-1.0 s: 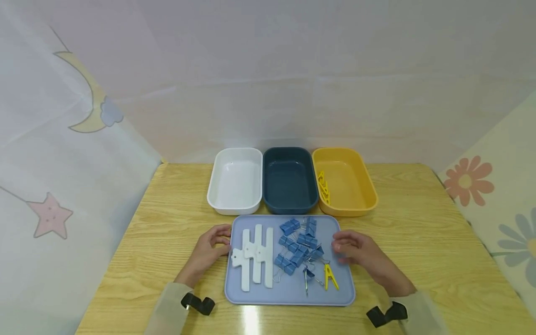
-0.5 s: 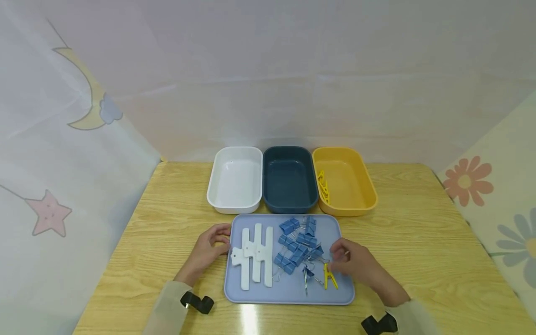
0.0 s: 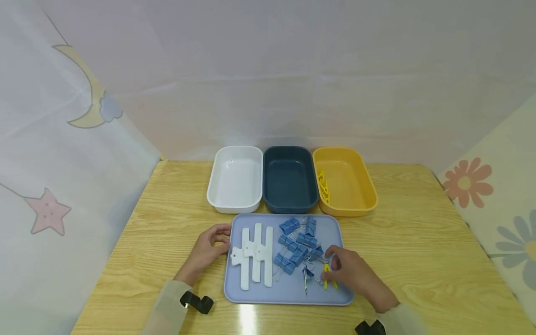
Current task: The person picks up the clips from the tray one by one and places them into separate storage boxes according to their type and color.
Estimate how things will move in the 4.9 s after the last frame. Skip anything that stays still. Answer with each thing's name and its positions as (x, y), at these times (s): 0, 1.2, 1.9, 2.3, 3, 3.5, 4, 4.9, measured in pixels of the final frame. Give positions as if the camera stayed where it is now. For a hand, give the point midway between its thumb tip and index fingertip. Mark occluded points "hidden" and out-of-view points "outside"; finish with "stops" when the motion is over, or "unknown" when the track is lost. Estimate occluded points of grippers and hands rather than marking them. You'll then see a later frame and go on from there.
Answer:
yellow clothespin: (327, 274) (337, 268) (341, 241) (341, 235) (341, 227) (343, 220) (346, 211) (350, 195)
right hand: (329, 270) (340, 266) (347, 235) (348, 230) (351, 225) (351, 217) (357, 211) (359, 193)

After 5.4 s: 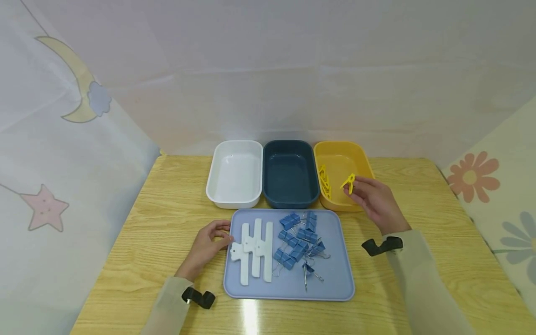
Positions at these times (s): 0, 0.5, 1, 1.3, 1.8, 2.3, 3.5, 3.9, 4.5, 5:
yellow clothespin: (350, 182) (347, 180) (343, 183) (342, 182) (339, 186) stops
right hand: (360, 180) (357, 177) (353, 179) (352, 179) (349, 181) (349, 182) (354, 175) (356, 178) (355, 190) (356, 199)

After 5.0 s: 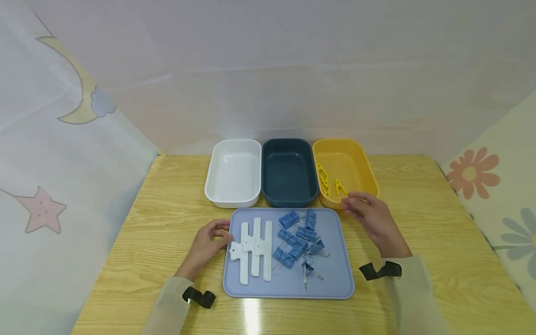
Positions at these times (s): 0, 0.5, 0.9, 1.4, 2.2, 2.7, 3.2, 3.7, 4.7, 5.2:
left hand: (236, 230) (236, 230) (236, 230) (236, 230) (236, 230) (236, 231) (235, 235) (241, 244) (243, 249) (242, 243)
right hand: (355, 197) (357, 207) (357, 214) (353, 217) (347, 220) stops

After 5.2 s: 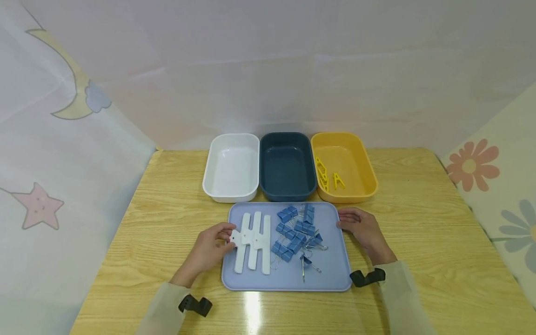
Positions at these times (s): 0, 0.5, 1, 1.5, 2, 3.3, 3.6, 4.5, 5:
long white bag clip: (241, 241) (241, 241) (240, 240) (239, 240) (236, 239) (234, 228) (234, 227) (236, 225) (236, 221)
left hand: (240, 238) (240, 235) (239, 235) (238, 234) (235, 233) (231, 222) (231, 221) (232, 218) (232, 213)

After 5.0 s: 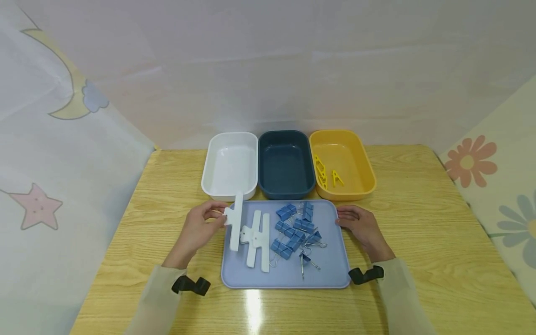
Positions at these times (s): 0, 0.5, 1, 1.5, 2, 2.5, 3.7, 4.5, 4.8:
long white bag clip: (235, 220) (235, 213) (236, 209) (237, 204) (237, 201) (235, 196) (236, 185) (237, 178) (238, 177)
left hand: (231, 212) (231, 206) (232, 202) (232, 200) (233, 195) (231, 190) (231, 178) (232, 172) (233, 170)

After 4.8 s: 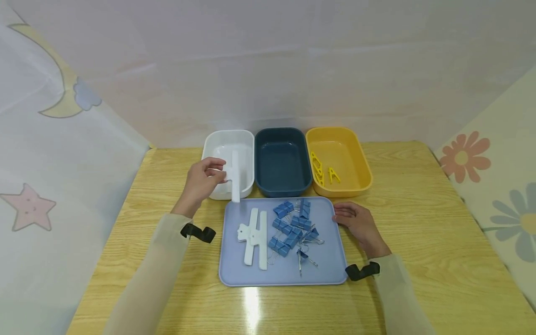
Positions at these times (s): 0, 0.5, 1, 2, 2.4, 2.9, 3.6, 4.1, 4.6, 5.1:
long white bag clip: (234, 175) (234, 173) (236, 169) (237, 166) (240, 165) (242, 164) (244, 164) (246, 165) stops
left hand: (230, 168) (230, 167) (232, 164) (234, 159) (237, 159) (240, 159) (242, 159) (245, 160) stops

